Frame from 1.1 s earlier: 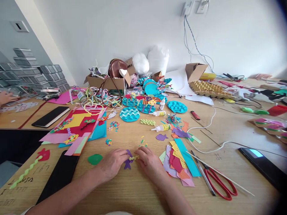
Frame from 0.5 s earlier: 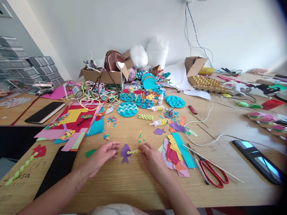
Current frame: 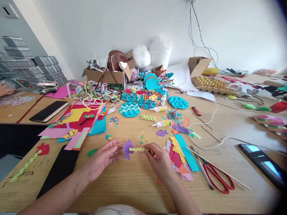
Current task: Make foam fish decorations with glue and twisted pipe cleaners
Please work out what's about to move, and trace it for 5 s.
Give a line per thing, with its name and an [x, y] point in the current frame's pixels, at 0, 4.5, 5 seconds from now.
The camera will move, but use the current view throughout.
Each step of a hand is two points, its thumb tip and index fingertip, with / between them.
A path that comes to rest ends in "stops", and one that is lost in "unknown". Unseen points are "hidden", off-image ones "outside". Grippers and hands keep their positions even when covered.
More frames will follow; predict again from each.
purple foam fish with twisted pipe cleaner: [129, 149] [90, 125] [90, 125]
yellow pipe cleaner: hidden [105, 91] [146, 104]
left hand: [119, 146]/[121, 142] [98, 81]/[101, 80] [144, 104]/[146, 105]

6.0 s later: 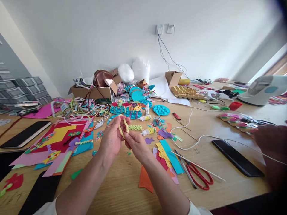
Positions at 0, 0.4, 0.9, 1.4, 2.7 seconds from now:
yellow pipe cleaner: [124, 127] [121, 131] [117, 132] [114, 136] [101, 137]
left hand: [121, 115]/[124, 119] [117, 114]/[118, 118] [113, 112]/[116, 116] [108, 113]/[113, 117] [94, 109]/[96, 114]
right hand: [123, 132]/[125, 144] [124, 138]/[123, 148] [122, 142]/[120, 148] [118, 147]/[118, 158] [105, 150]/[107, 161]

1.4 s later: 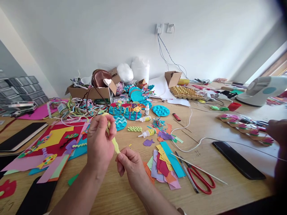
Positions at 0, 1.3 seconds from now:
yellow pipe cleaner: [113, 140] [100, 141]
left hand: [107, 116]/[113, 121] [92, 111]/[94, 117]
right hand: [118, 152]/[118, 163] [104, 156]/[106, 167]

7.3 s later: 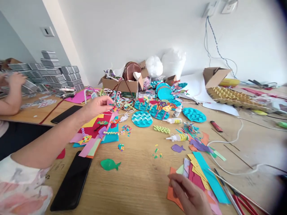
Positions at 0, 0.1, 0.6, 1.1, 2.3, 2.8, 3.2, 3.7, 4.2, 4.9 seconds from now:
pink foam fish: [114, 110] [133, 126] [160, 187] [161, 182] [148, 155] stops
green foam fish with striped side: [109, 165] [109, 165] [109, 165] [109, 165] [137, 161] [144, 163] [142, 167] [143, 174] [142, 177] [137, 175]
left hand: [114, 109]/[111, 107] [130, 124]/[128, 124] [156, 176]/[159, 186] [107, 166]/[117, 156] [134, 163]/[135, 151] [140, 161]/[140, 153] [140, 165]/[142, 163] [141, 172]/[136, 175] [142, 175]/[133, 178] [132, 174]/[131, 172]
right hand: [172, 179]/[168, 177] [172, 174]/[167, 171] [159, 176]/[154, 175] [161, 177]/[163, 180] [150, 150]/[147, 150] [148, 162]/[148, 156] [148, 166]/[145, 157] [149, 168]/[142, 158] [147, 171]/[140, 161] [184, 141]/[175, 135]

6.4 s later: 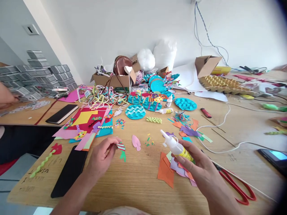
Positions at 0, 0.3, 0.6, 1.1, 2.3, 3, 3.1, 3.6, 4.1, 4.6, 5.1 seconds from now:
green foam fish with striped side: [121, 149] [124, 148] [122, 146] [126, 144] [122, 148] [131, 159] stops
white glue bottle with yellow label: [176, 148] [175, 153] [169, 152] [158, 157] [148, 153] [173, 146] [170, 147] [153, 151] [142, 149] [138, 148] [136, 149]
left hand: [115, 145]/[118, 145] [115, 146]/[121, 145] [115, 147]/[121, 148] [117, 147]/[123, 146] [125, 149]/[125, 149] [128, 157]/[130, 158] [128, 156]/[129, 159] [127, 165]/[132, 157] [129, 165]/[133, 154] stops
right hand: [176, 155]/[174, 142] [177, 158]/[170, 149] [171, 160]/[166, 149] [160, 160]/[151, 151] [151, 155]/[142, 147] [171, 152]/[175, 142] [168, 152]/[172, 143] [149, 156]/[153, 146] [136, 154]/[141, 149] [133, 152]/[138, 150] [131, 152]/[137, 152]

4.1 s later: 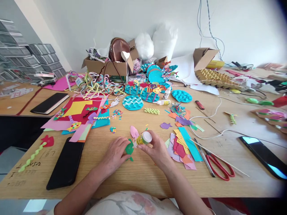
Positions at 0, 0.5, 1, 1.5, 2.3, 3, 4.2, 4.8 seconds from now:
white glue bottle with yellow label: [143, 139] [140, 138] [138, 139] [136, 140] [142, 137] [142, 137] [141, 140] [138, 139]
left hand: [128, 154]/[132, 144] [129, 154]/[132, 145] [129, 154]/[132, 145] [130, 154]/[131, 146] [129, 154]/[132, 147] [130, 153]/[134, 152] [130, 156]/[134, 155] [132, 156]/[135, 154]
right hand: [136, 144]/[141, 139] [134, 142]/[138, 140] [132, 142]/[138, 142] [130, 141]/[139, 144] [135, 143]/[139, 137] [136, 145]/[139, 136] [134, 144]/[140, 141] [132, 141]/[138, 143]

